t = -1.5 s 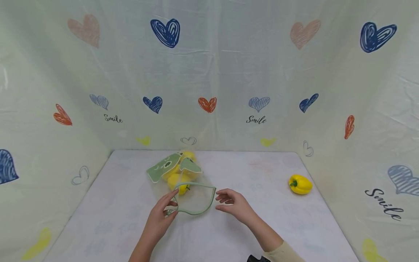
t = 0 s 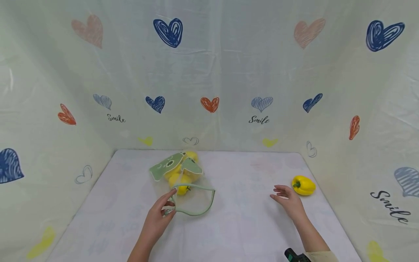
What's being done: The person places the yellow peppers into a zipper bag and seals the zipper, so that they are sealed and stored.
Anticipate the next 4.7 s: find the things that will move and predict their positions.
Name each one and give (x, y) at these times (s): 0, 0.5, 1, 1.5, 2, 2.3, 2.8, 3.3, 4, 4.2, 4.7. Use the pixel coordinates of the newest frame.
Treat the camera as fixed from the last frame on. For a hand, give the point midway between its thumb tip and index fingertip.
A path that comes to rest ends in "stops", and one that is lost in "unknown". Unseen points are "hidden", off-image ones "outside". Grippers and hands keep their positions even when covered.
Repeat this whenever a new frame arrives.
yellow bell pepper: (304, 186) (304, 186) (303, 186) (304, 185) (303, 185) (303, 185) (302, 186) (291, 186) (266, 187) (259, 188) (246, 192)
right hand: (273, 193) (292, 191) (305, 189) (309, 187) (308, 185) (308, 185) (307, 185) (295, 185) (269, 186) (263, 187) (249, 190)

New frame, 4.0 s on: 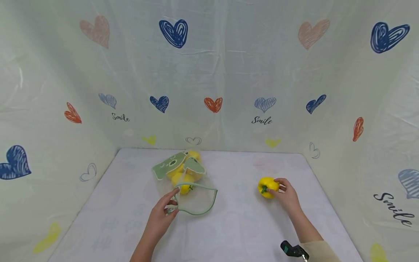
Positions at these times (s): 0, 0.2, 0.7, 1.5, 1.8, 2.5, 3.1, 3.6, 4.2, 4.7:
yellow bell pepper: (268, 187) (262, 188) (249, 192) (224, 205) (216, 207) (199, 208) (196, 200) (196, 195) (194, 192) (192, 188)
right hand: (271, 187) (265, 187) (251, 190) (225, 202) (217, 205) (199, 203) (195, 198) (193, 194) (192, 190) (188, 188)

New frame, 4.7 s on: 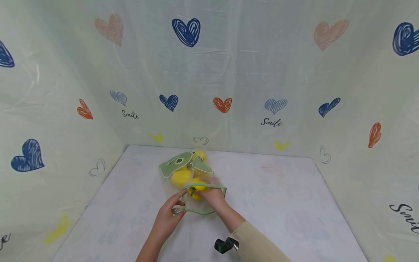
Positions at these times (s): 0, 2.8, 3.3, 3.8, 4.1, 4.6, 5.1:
left hand: (184, 203) (181, 213) (180, 215) (179, 217) (177, 220) stops

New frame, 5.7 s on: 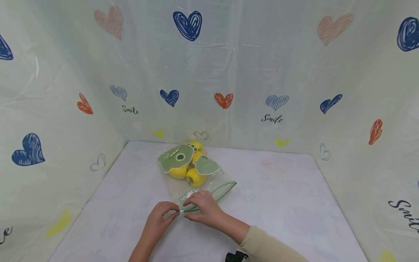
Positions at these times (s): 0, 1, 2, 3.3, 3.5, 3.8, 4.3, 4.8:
left hand: (176, 215) (176, 214) (178, 213) (173, 212) (173, 212) (171, 211) (169, 210) (164, 210)
right hand: (181, 213) (178, 213) (185, 211) (200, 205) (202, 204) (206, 202) (212, 200) (217, 199)

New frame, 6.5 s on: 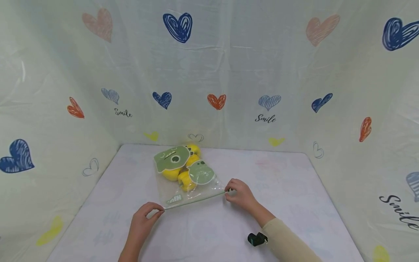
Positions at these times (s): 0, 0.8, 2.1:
left hand: (160, 213) (181, 216) (184, 197)
right hand: (224, 195) (231, 193) (243, 193)

